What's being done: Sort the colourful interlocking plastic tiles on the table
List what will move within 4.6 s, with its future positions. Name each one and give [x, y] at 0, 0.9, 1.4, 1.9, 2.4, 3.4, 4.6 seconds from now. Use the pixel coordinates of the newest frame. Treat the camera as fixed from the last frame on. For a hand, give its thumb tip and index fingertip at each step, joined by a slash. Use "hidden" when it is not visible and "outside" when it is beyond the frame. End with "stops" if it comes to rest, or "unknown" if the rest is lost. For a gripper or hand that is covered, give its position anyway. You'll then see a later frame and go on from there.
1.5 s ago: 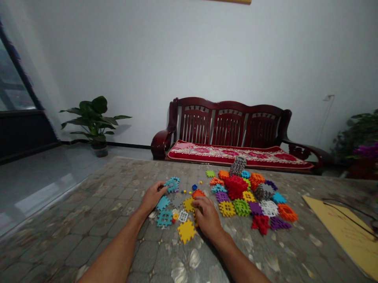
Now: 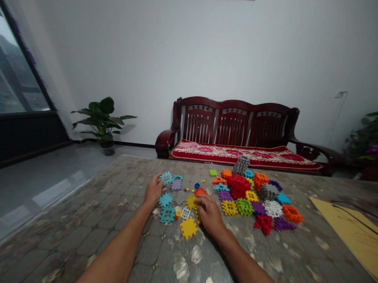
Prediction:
light blue lattice tile: [167, 178] [176, 178] [179, 179] [180, 178] [185, 177] [201, 173] [203, 172]
left hand: [163, 181]/[163, 175] [171, 180]/[174, 175] [179, 180]/[176, 174] [181, 185]/[179, 174] [183, 183]/[182, 170] [195, 179]/[201, 177] [184, 219]/[187, 189]
right hand: [201, 208]/[194, 204] [200, 208]/[193, 204] [201, 209]/[193, 205] [200, 208]/[193, 205] [203, 206]/[196, 205] [203, 205]/[196, 204] [194, 212]/[193, 197]

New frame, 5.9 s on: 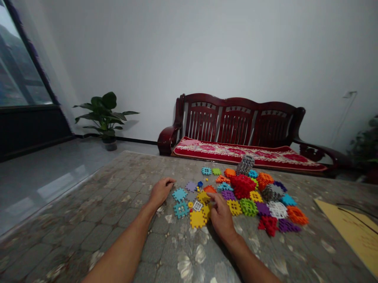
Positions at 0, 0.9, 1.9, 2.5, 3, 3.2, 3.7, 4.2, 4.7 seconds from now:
yellow solid tile: [206, 211] [207, 211] [208, 210] [206, 195] [202, 197] [202, 198] [202, 201] [203, 204] [204, 204]
right hand: [215, 212]/[207, 196] [213, 220]/[204, 202] [215, 220]/[205, 208] [215, 204]/[206, 187] [213, 206]/[205, 189] [209, 207]/[204, 189] [209, 210]/[202, 190] [206, 212]/[200, 194] [209, 213]/[202, 195]

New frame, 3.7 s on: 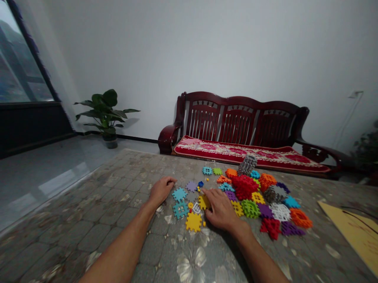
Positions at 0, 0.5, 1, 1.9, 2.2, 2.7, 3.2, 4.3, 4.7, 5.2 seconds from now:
yellow solid tile: [203, 202] [204, 205] [205, 206] [206, 207] [207, 206] [209, 201] [211, 208] [210, 196] [212, 192] [215, 185]
left hand: [171, 183]/[176, 182] [171, 183]/[176, 182] [171, 183]/[176, 182] [171, 184]/[175, 182] [171, 183]/[176, 182] [171, 184]/[176, 183] [172, 183]/[176, 183] [175, 180]/[180, 178] [199, 183]/[202, 178] [207, 191]/[213, 187]
right hand: [210, 211]/[202, 190] [207, 213]/[201, 194] [209, 214]/[202, 195] [214, 216]/[201, 196] [217, 215]/[202, 195] [215, 211]/[207, 191] [225, 214]/[208, 196] [214, 206]/[208, 187] [214, 201]/[210, 182] [214, 192]/[215, 178]

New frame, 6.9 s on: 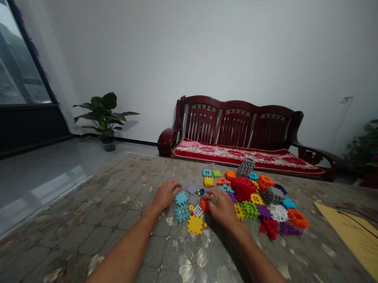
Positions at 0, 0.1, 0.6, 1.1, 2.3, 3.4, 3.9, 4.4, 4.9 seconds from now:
light blue solid tile: [181, 198] [181, 198] [181, 198] [181, 198] [181, 198] [181, 198] [181, 198] [179, 190] [179, 191]
orange solid tile: [204, 204] [205, 204] [204, 200] [209, 204] [207, 205] [209, 191] stops
left hand: [178, 189]/[181, 188] [178, 189]/[180, 188] [177, 189]/[181, 187] [177, 189]/[181, 187] [177, 189]/[181, 187] [179, 188]/[181, 189] [178, 205]/[181, 192] [178, 197]/[180, 185] [177, 198]/[177, 188]
right hand: [212, 202]/[205, 193] [210, 207]/[204, 196] [205, 203]/[202, 201] [217, 195]/[210, 190] [206, 210]/[207, 207] [213, 203]/[206, 197] [211, 207]/[203, 208] [212, 208]/[203, 208] [210, 209]/[202, 211]

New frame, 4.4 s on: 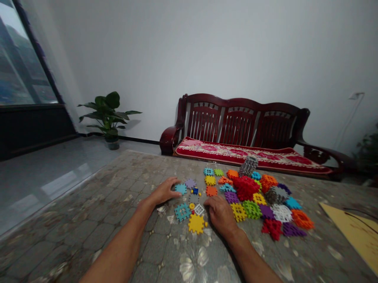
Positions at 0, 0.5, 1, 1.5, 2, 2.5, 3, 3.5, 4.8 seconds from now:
teal lattice tile: [182, 211] [182, 211] [182, 211] [182, 211] [182, 211] [182, 211] [182, 211] [186, 210] [193, 202]
light blue solid tile: [180, 189] [180, 189] [196, 191] [206, 201] [216, 205] stops
left hand: [179, 195]/[181, 183] [178, 196]/[179, 186] [193, 198]/[196, 185] [200, 206]/[202, 187] [182, 186]/[184, 177] [181, 187]/[185, 181] [186, 206]/[186, 197] [177, 220]/[182, 206] [190, 199]/[189, 192]
right hand: [213, 207]/[205, 207] [211, 208]/[203, 209] [211, 204]/[206, 188] [206, 206]/[203, 191] [218, 214]/[213, 189] [221, 210]/[212, 197] [197, 218]/[192, 212] [197, 216]/[192, 213] [200, 212]/[197, 193]

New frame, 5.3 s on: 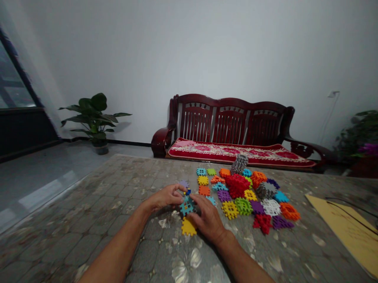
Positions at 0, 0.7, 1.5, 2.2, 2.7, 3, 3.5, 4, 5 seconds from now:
teal lattice tile: [187, 206] [187, 204] [204, 191] [203, 169] stops
left hand: [186, 202]/[185, 193] [184, 200]/[186, 191] [173, 183]/[173, 181] [172, 188]/[176, 187] [173, 188]/[176, 188] [173, 188]/[176, 188] [173, 188]/[176, 188] [176, 193]/[180, 190] [181, 191]/[183, 191]
right hand: [192, 214]/[189, 197] [191, 212]/[192, 194] [205, 197]/[207, 185] [206, 174]/[206, 167] [203, 174]/[203, 168] [203, 174]/[203, 170] [200, 181]/[195, 176] [199, 196]/[194, 194] [195, 194]/[195, 195]

